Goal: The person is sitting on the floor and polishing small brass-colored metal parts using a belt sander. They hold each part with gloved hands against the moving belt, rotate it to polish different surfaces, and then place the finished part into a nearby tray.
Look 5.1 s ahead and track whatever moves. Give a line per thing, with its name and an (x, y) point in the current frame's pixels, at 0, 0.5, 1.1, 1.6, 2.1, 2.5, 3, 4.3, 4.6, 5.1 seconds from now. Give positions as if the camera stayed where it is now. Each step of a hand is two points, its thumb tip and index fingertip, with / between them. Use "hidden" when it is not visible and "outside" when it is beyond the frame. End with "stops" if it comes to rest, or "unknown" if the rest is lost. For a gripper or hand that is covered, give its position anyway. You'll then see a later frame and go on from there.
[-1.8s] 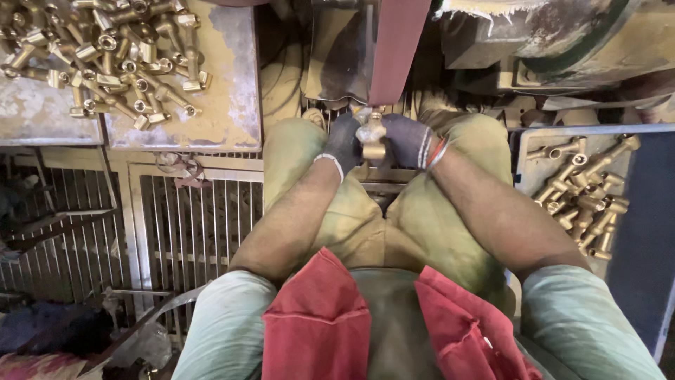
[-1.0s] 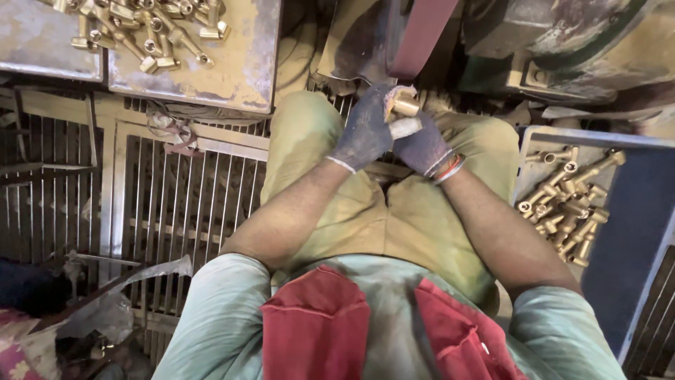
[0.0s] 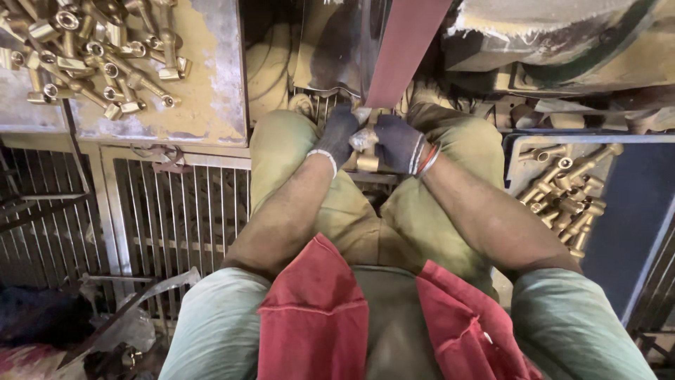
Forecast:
brass pipe fitting: (370, 137) (379, 125) (362, 121) (384, 125) (373, 134) (377, 131) (376, 135) (384, 119) (374, 127) (371, 117)
left hand: (368, 107)/(372, 108) (374, 114)/(369, 97) (360, 98)/(364, 93) (374, 117)/(372, 101) (364, 101)/(369, 103) (374, 107)/(377, 102) (373, 105)/(376, 108) (375, 117)/(369, 107) (378, 111)/(381, 107) (355, 94)/(367, 97)
right hand: (359, 136)/(356, 129) (365, 145)/(360, 127) (367, 130)/(356, 125) (376, 144)/(371, 133) (367, 156)/(359, 141) (363, 146)/(361, 124) (362, 162)/(355, 147) (369, 135)/(369, 122) (355, 139)/(352, 124) (363, 112)/(354, 110)

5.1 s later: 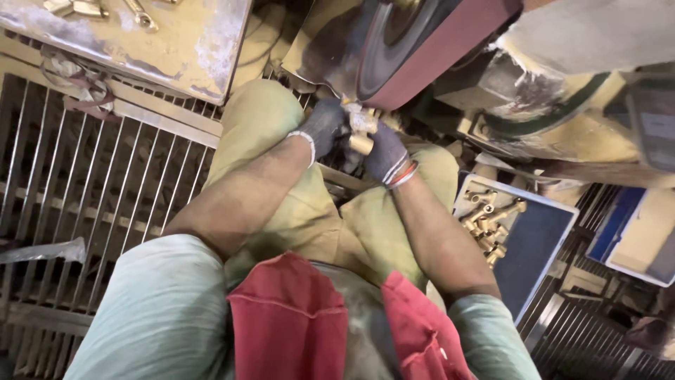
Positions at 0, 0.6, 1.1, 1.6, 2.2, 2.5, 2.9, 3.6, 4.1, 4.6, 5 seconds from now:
brass pipe fitting: (364, 125) (429, 209) (409, 177) (366, 136) (364, 124) (373, 132) (373, 141) (383, 136) (359, 135) (369, 132) (361, 145)
left hand: (352, 98)/(362, 105) (432, 264)/(463, 231) (412, 185)/(431, 154) (376, 110)/(377, 111) (369, 100)/(368, 102) (381, 113)/(386, 104) (380, 117)/(380, 110) (382, 116)/(383, 98) (358, 108)/(362, 106) (371, 105)/(375, 103) (365, 115)/(366, 113)
right hand: (364, 118)/(353, 114) (405, 221)/(417, 204) (381, 185)/(396, 157) (344, 148)/(349, 117) (355, 132)/(351, 114) (351, 145)/(358, 123) (351, 157)/(356, 128) (369, 142)/(364, 121) (351, 142)/(346, 132) (353, 141)/(350, 123) (343, 157)/(344, 136)

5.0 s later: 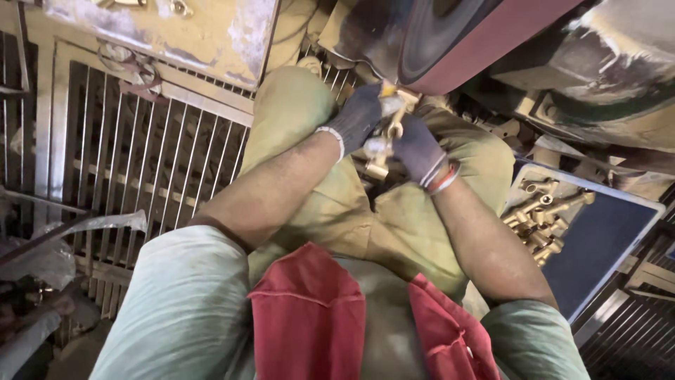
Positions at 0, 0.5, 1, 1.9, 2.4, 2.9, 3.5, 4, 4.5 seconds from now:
brass pipe fitting: (392, 132) (427, 173) (428, 122) (396, 114) (404, 125) (399, 124) (409, 131) (414, 127) (414, 123)
left hand: (398, 99)/(400, 97) (419, 158)/(443, 124) (429, 129)/(444, 101) (402, 83)/(403, 83) (416, 100)/(418, 95) (403, 90)/(405, 88) (414, 104)/(416, 92) (417, 103)/(417, 91) (408, 106)/(408, 87)
right hand: (372, 145)/(374, 122) (429, 216)/(402, 190) (406, 129)/(406, 109) (382, 117)/(376, 105) (391, 131)/(384, 108) (391, 120)/(384, 107) (393, 150)/(392, 124) stops

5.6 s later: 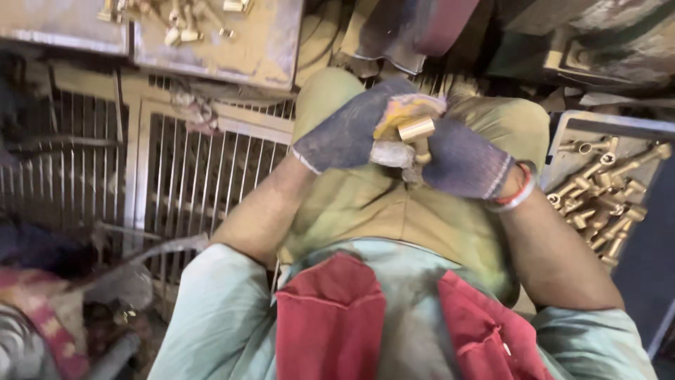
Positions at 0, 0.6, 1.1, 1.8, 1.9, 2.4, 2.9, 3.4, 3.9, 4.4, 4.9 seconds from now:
brass pipe fitting: (420, 148) (489, 111) (438, 48) (430, 62) (434, 59) (483, 111) (458, 54) (429, 51) (434, 60) (478, 89) (422, 130)
left hand: (411, 159)/(435, 110) (417, 133)/(428, 87) (408, 68)/(408, 69) (400, 58)/(402, 54) (401, 60)/(405, 56) (413, 126)/(414, 76) (412, 75)/(413, 68) (401, 60)/(403, 60) (400, 60)/(402, 60) (409, 134)/(411, 86) (421, 116)/(435, 86)
right hand: (413, 167)/(397, 144) (486, 106)/(468, 99) (444, 23)/(432, 46) (442, 42)/(422, 47) (444, 31)/(426, 47) (473, 124)/(465, 104) (471, 25)/(448, 56) (437, 21)/(426, 46) (452, 26)/(425, 36) (511, 90)/(474, 88) (393, 159)/(398, 132)

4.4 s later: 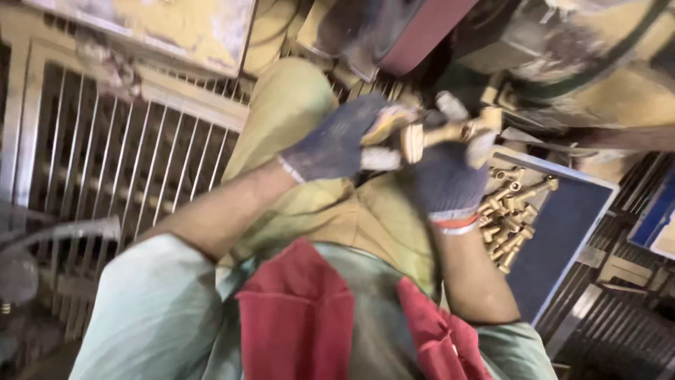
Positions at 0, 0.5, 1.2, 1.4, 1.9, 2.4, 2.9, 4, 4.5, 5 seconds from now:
brass pipe fitting: (454, 132) (400, 160) (375, 117) (390, 117) (468, 154) (455, 114) (407, 89) (474, 188) (420, 95) (405, 93)
left hand: (389, 163)/(395, 118) (403, 149)/(417, 123) (382, 89)/(384, 87) (390, 88)/(396, 92) (408, 127)/(423, 106) (401, 130)/(410, 98) (380, 93)/(377, 95) (399, 190)/(420, 141) (387, 106)/(389, 96) (377, 91)/(378, 91)
right hand: (481, 139)/(450, 130) (369, 183)/(376, 157) (372, 127)/(370, 121) (375, 135)/(372, 124) (476, 180)/(461, 135) (471, 99)/(447, 105) (419, 65)/(404, 79) (504, 197)/(460, 165) (426, 71)/(409, 90) (416, 77)/(404, 84)

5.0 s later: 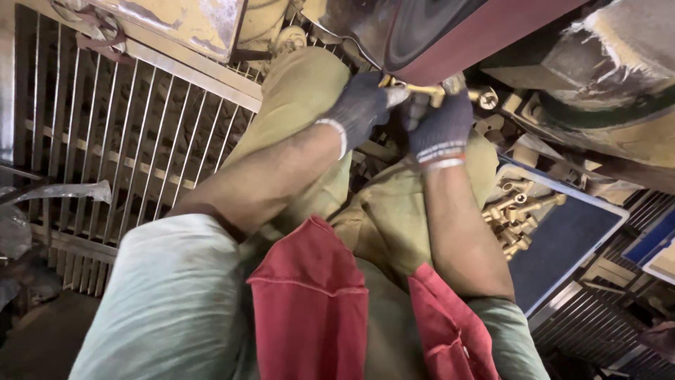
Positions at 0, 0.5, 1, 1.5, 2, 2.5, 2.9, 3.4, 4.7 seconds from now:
brass pipe fitting: (437, 93) (426, 114) (443, 258) (336, 79) hidden hidden hidden hidden hidden
brass pipe fitting: hidden hidden hidden hidden hidden hidden (581, 262) (453, 174) (405, 127)
left hand: (406, 87)/(407, 87) (407, 99)/(409, 95) (382, 255)/(428, 214) (275, 41)/(290, 55) (217, 35)/(236, 42) (251, 132)/(255, 120) (229, 62)/(232, 35) (435, 160)/(445, 113) (402, 112)/(411, 90)
right hand: (452, 74)/(436, 81) (402, 112)/(414, 93) (435, 245)/(443, 215) (393, 186)/(394, 150) (523, 189)/(515, 163) (511, 188)/(500, 167) (513, 184)/(503, 166) (418, 190)/(442, 153) (387, 148)/(387, 131)

